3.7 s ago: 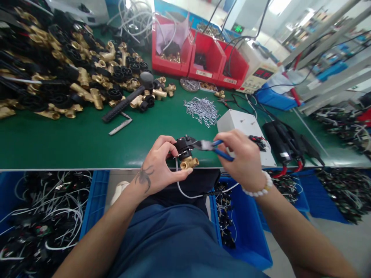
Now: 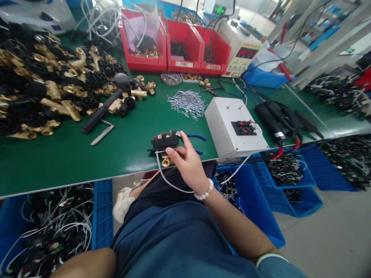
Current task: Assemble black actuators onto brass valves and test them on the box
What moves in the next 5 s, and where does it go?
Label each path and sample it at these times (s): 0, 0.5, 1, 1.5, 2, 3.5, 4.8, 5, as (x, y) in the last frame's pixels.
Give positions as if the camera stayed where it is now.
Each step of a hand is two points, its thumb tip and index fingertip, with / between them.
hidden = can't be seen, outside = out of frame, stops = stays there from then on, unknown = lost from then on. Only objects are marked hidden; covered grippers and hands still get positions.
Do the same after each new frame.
black actuator with brass valve attached: (165, 145) (164, 144) (164, 144) (170, 144) (177, 158) (181, 161) (171, 156) (169, 157)
right hand: (166, 147)/(176, 130) (228, 102)/(228, 96) (223, 103)/(225, 103) (226, 99)/(227, 102) (228, 97)/(229, 104) (227, 95)/(226, 105) (230, 85)/(227, 105) (228, 89)/(226, 104)

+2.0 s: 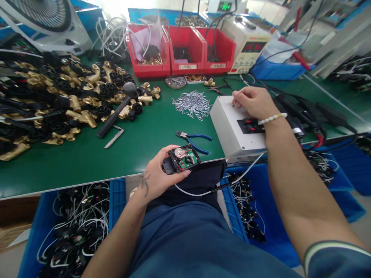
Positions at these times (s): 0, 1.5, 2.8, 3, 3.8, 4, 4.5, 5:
black actuator with brass valve attached: (183, 159) (185, 161) (176, 157) (174, 158) (176, 160) (177, 161) (172, 154) (170, 156)
left hand: (189, 172)/(179, 149) (167, 149)/(185, 148) (159, 148)/(180, 150) (158, 150)/(182, 151) (159, 152)/(181, 154) (158, 154)/(181, 154) (154, 150)/(177, 146) (150, 149)/(178, 147)
right hand: (233, 95)/(234, 103) (231, 93)/(232, 103) (234, 84)/(232, 104) (231, 87)/(231, 102) (233, 93)/(231, 102) (231, 97)/(231, 102) stops

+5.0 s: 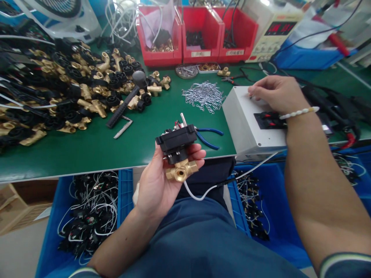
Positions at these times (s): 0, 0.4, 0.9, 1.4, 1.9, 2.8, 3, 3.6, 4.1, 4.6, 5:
black actuator with brass valve attached: (178, 149) (178, 148) (161, 160) (164, 168) (194, 159) (207, 160) (199, 158) (193, 153) (199, 159) (197, 158) (185, 148)
left hand: (159, 141)/(189, 140) (156, 140)/(189, 140) (168, 144)/(185, 150) (180, 150)/(189, 156) (182, 141)/(198, 144) (216, 174)/(189, 142) (202, 158)/(189, 143) (184, 142)/(193, 144) (195, 147)/(197, 144) (196, 146)/(197, 143) (174, 138)/(186, 132)
right hand: (248, 91)/(248, 94) (248, 91)/(249, 94) (244, 96)/(245, 95) (244, 92)/(244, 92) (248, 90)/(248, 94) (249, 90)/(249, 94) (248, 90)/(250, 94) (267, 86)/(273, 66) (329, 39)/(291, 60) (290, 75)/(263, 91) (208, 195)/(203, 191)

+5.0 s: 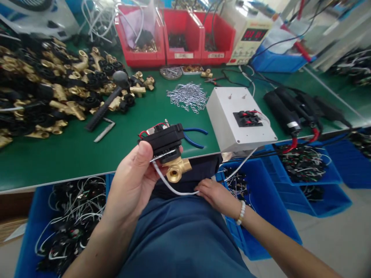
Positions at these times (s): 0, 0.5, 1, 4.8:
black actuator with brass valve attached: (165, 148) (209, 178) (235, 196) hidden
white test lead with black connector: (242, 164) (247, 161) (250, 150) (250, 150)
right hand: (197, 194)/(193, 190) (202, 190)/(198, 182) unknown

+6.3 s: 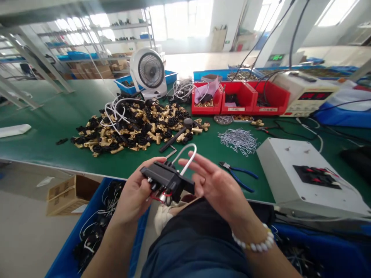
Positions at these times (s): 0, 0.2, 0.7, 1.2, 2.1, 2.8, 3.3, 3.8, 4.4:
black actuator with white cable: (166, 181) (174, 184) (188, 173) (196, 166) (196, 166) (196, 166) (196, 166) (194, 166) (215, 182)
white test lead with black connector: (316, 219) (316, 219) (316, 219) (316, 219) (321, 222) (365, 237) (356, 227) (301, 219) (301, 219)
left hand: (153, 179)/(160, 162) (159, 175)/(170, 162) (190, 154)/(189, 157) (250, 217)/(261, 212) (234, 207)/(241, 214) (237, 212)/(241, 222) (238, 210)/(237, 220) (195, 160)/(188, 156) (217, 192)/(212, 170)
right hand: (216, 173)/(189, 157) (218, 133)/(211, 125) (281, 204)/(285, 235) (227, 246)/(222, 241) (271, 207)/(271, 208) (300, 231)/(294, 227) (278, 219)/(272, 217) (267, 227)/(265, 239) (291, 148)/(285, 149)

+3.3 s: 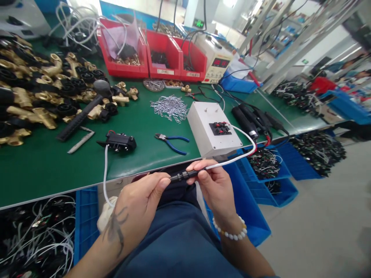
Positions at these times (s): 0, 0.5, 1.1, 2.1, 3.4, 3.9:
black actuator with white cable: (120, 142) (122, 144) (148, 155) (159, 173) (137, 155) (137, 155)
brass valve with black collar: hidden hidden hidden hidden (107, 150) (150, 174)
white test lead with black connector: (239, 158) (211, 165) stops
left hand: (168, 177)/(172, 184) (118, 137)/(111, 134) (153, 165)/(143, 144) (165, 192)/(150, 151) (104, 157)/(86, 158) (157, 189)/(150, 158)
right hand: (198, 171)/(195, 170) (194, 178)/(195, 186) (209, 107)/(206, 109) (223, 115)/(214, 101) (146, 173)/(137, 160) (167, 168)/(148, 168)

